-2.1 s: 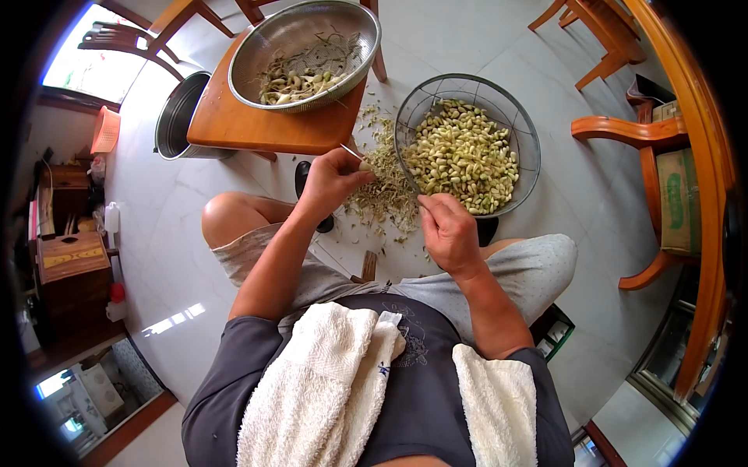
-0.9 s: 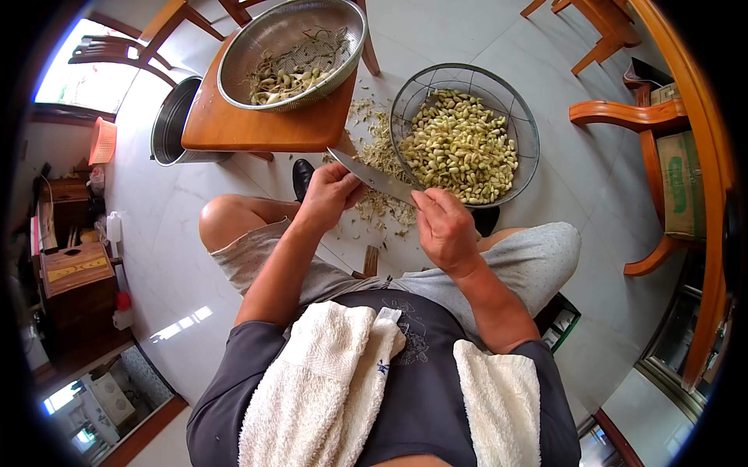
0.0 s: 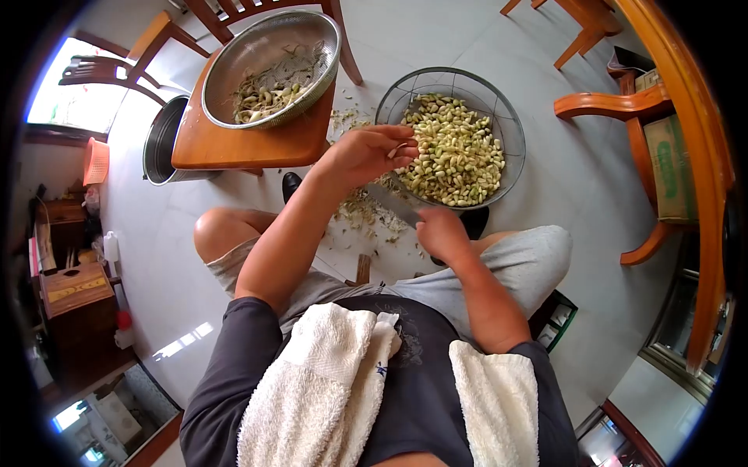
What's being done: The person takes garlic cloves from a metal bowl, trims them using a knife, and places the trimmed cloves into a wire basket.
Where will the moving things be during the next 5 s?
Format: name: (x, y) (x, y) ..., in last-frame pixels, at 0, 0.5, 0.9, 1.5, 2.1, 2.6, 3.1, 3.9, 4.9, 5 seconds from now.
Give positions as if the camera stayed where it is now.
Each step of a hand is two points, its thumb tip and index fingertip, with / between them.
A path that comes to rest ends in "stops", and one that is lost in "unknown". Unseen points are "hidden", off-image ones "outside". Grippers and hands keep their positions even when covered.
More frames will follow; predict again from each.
kitchen knife: (400, 209) (412, 174) (397, 173) (381, 185) (397, 184) (398, 176) (391, 177) (395, 190) (393, 219) (389, 227)
garlic clove: (395, 151) (350, 159) (355, 173) (357, 178) (349, 163) (349, 163) (362, 164) (352, 159) hidden hidden
left hand: (395, 138)/(410, 132) (337, 159)/(348, 152) (348, 167)/(346, 167) (353, 170)/(349, 171) (340, 164)/(348, 162) (339, 161)/(344, 162) (353, 165)/(355, 159) (341, 161)/(343, 159) (386, 157)/(384, 157) (341, 160)/(342, 158)
right hand: (419, 224)/(420, 221) (429, 197)/(432, 198) (422, 199)/(418, 187) (412, 207)/(407, 194) (418, 205)/(418, 200) (419, 203)/(419, 195) (416, 203)/(413, 192) (415, 210)/(414, 205) (412, 231)/(415, 229) (406, 238)/(412, 238)

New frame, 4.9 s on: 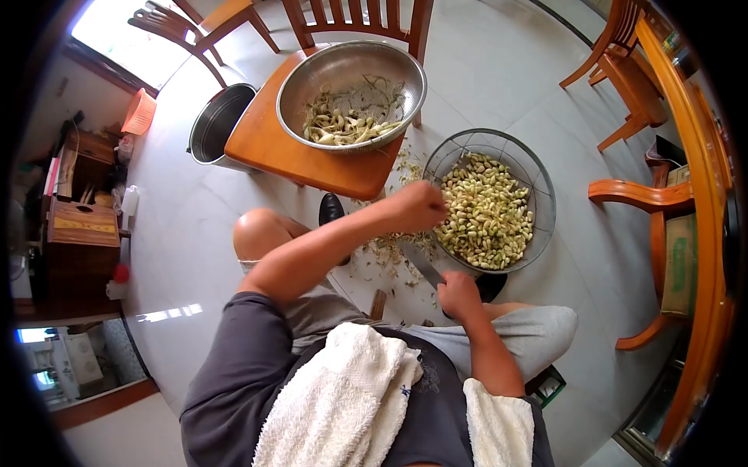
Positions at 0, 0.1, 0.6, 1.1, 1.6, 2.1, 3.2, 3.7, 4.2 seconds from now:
kitchen knife: (427, 270) (420, 276) (409, 280) (424, 255) (418, 239) (419, 245) (435, 240) (440, 238) (431, 238)
garlic clove: hidden hidden hidden (346, 95) (390, 219) (394, 239) (399, 221) (386, 201) (402, 212)
left hand: (442, 217)/(439, 215) (402, 208)/(402, 206) (339, 111)/(333, 106) (340, 96)/(346, 95) (387, 213)/(391, 219) (400, 232)/(403, 233) (393, 218)/(407, 210) (382, 203)/(385, 200) (392, 209)/(394, 207)
right hand: (441, 285)/(443, 284) (434, 291)/(438, 291) (426, 293)/(428, 293) (440, 274)/(442, 275) (443, 272)/(444, 255) (446, 276)/(445, 257) (447, 265)/(446, 255) stops

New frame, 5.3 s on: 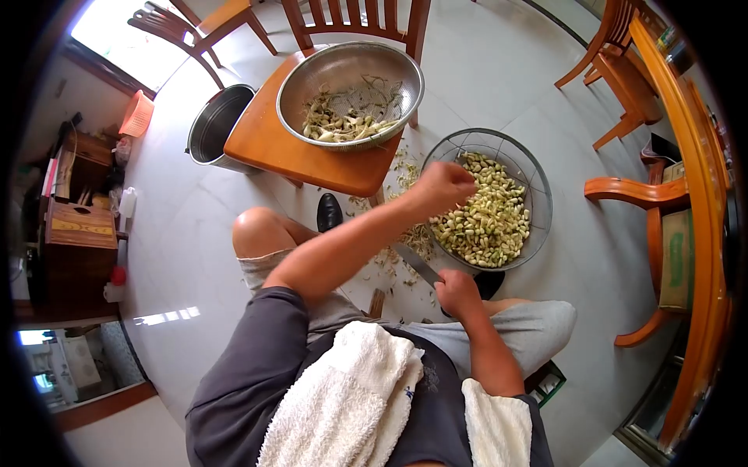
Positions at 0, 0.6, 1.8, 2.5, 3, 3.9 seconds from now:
kitchen knife: (421, 267) (409, 275) (413, 268) (438, 239) (422, 234) (429, 231)
garlic clove: hidden hidden (318, 96) (338, 141) (391, 213) (387, 206)
left hand: (475, 188)/(470, 186) (328, 102)/(324, 100) (308, 97)/(314, 92) (339, 148)/(337, 143) (390, 218)/(387, 216) (380, 204)/(383, 202)
right hand: (439, 284)/(440, 282) (427, 288)/(429, 287) (431, 283)/(432, 280) (452, 267)/(454, 263) (441, 261)/(442, 250) (443, 258)/(443, 251)

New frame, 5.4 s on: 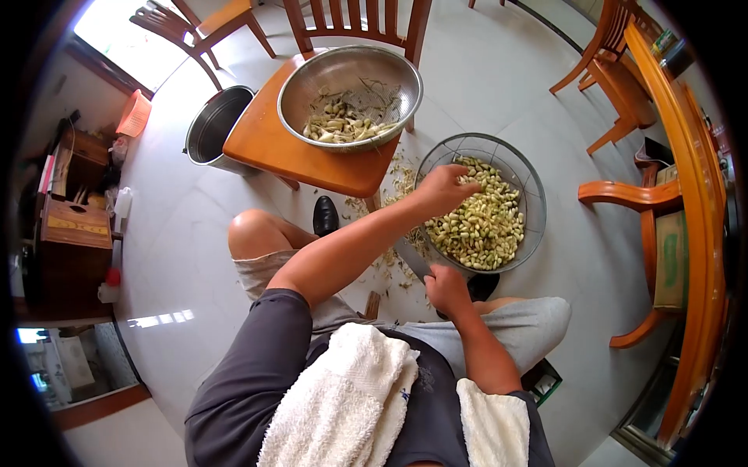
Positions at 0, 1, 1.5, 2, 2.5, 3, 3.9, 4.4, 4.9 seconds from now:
kitchen knife: (416, 263) (412, 258) (438, 229) (427, 236) (434, 239) (436, 231) (421, 233) (430, 244) (420, 263)
garlic clove: hidden hidden (385, 197) (403, 219) (401, 209) (407, 212) (399, 217) (405, 211) hidden
left hand: (477, 186)/(465, 180) (325, 96)/(320, 95) (387, 200)/(383, 198) (406, 223)/(400, 222) (393, 209)/(400, 204) (399, 209)/(402, 207) (394, 212)/(398, 206) (394, 210)/(401, 204) (469, 200)/(465, 198)
right hand: (428, 277)/(432, 278) (427, 274)/(434, 276) (451, 257)/(453, 246) (444, 261)/(443, 249) (446, 262)/(448, 258) (449, 259)/(450, 252) (442, 265)/(443, 251) (441, 267)/(440, 261) (432, 279)/(434, 278)

